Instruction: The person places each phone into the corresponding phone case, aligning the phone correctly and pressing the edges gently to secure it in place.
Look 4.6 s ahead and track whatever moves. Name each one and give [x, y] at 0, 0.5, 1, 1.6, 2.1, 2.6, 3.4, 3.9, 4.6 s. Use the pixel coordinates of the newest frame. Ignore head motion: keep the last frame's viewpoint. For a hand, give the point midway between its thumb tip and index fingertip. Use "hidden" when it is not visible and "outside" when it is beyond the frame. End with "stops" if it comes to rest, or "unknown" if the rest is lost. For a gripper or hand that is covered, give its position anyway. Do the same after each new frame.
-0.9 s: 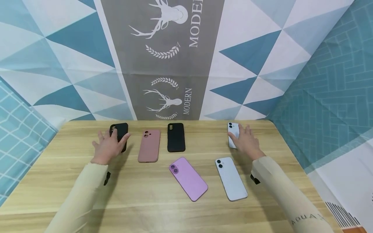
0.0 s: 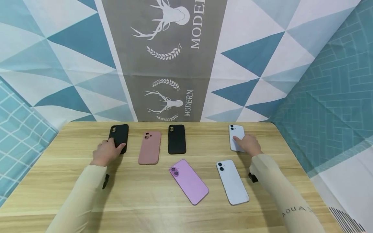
black phone case: [118, 139] [118, 138] [118, 139] [117, 139] [117, 139] [119, 141] [120, 138] [128, 136] [143, 136]
white phone: [238, 138] [237, 138] [237, 138] [237, 137] [237, 136] [236, 136] [233, 136] [230, 135] [226, 138]
left hand: [113, 142] [112, 145] [113, 149] [110, 148] [105, 144] [105, 145] [106, 141] [115, 139] [130, 139]
right hand: [238, 142] [234, 143] [233, 143] [235, 141] [237, 138] [237, 136] [236, 134] [232, 134] [226, 136]

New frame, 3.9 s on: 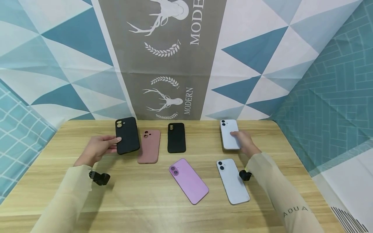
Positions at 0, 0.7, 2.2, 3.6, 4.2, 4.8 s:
black phone case: [127, 135] [141, 135] [152, 136] [158, 137] [160, 138] [163, 137]
white phone: [230, 134] [226, 136] [220, 137] [214, 136] stops
left hand: [114, 138] [128, 137] [139, 138] [146, 140] [148, 140] [151, 141]
right hand: [233, 133] [226, 135] [221, 135] [214, 135] stops

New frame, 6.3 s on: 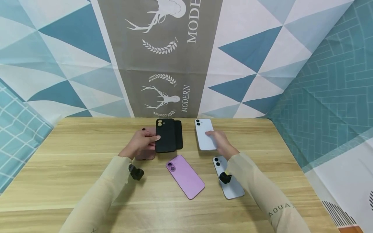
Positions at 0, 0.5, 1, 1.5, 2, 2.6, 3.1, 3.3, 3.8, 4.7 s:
black phone case: [166, 135] [168, 136] [170, 136] [174, 135] [177, 136] [182, 135] [186, 135] [187, 136] [189, 136] [192, 136]
white phone: [206, 134] [204, 135] [202, 136] [201, 136] stops
left hand: [154, 140] [157, 140] [159, 139] [163, 138] [166, 139] [172, 139] [175, 137] [176, 137] [178, 138] [182, 138]

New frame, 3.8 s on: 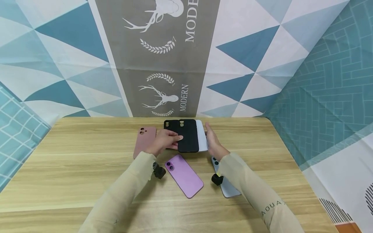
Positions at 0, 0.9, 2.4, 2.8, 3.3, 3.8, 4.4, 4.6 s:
black phone case: [188, 135] [191, 135] [193, 136] stops
left hand: [177, 137] [180, 137] [183, 138] [185, 140] stops
right hand: [200, 127] [199, 127] [198, 127] [198, 128] [199, 127] [198, 127] [193, 130] [194, 128]

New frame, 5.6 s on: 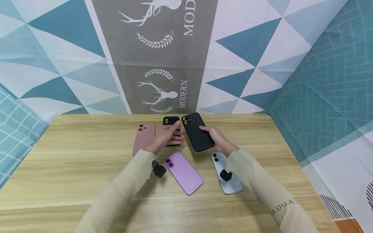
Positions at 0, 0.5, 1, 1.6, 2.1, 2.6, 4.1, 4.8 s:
black phone case: [198, 132] [195, 137] [193, 142] [192, 144] [188, 138] [176, 125] [175, 127] [169, 130]
left hand: [177, 126] [176, 127] [176, 136] [174, 137] [169, 133] [157, 127] [163, 130] [166, 134]
right hand: [196, 128] [192, 133] [188, 137] [186, 138] [192, 127] [194, 134] [190, 134] [185, 135]

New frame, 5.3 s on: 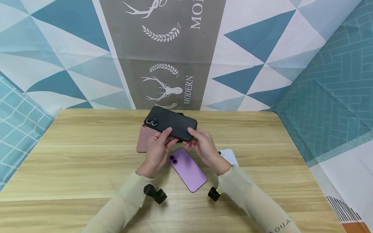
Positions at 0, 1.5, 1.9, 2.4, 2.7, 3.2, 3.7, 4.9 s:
black phone case: [171, 124] [184, 141] [182, 138] [185, 129] [185, 125] [180, 125] [171, 129] [173, 129]
left hand: [167, 130] [174, 144] [173, 137] [169, 135] [176, 143] [165, 138] [182, 129] [184, 134]
right hand: [184, 132] [181, 128] [184, 126] [193, 120] [194, 120] [197, 123] [186, 129] [191, 130]

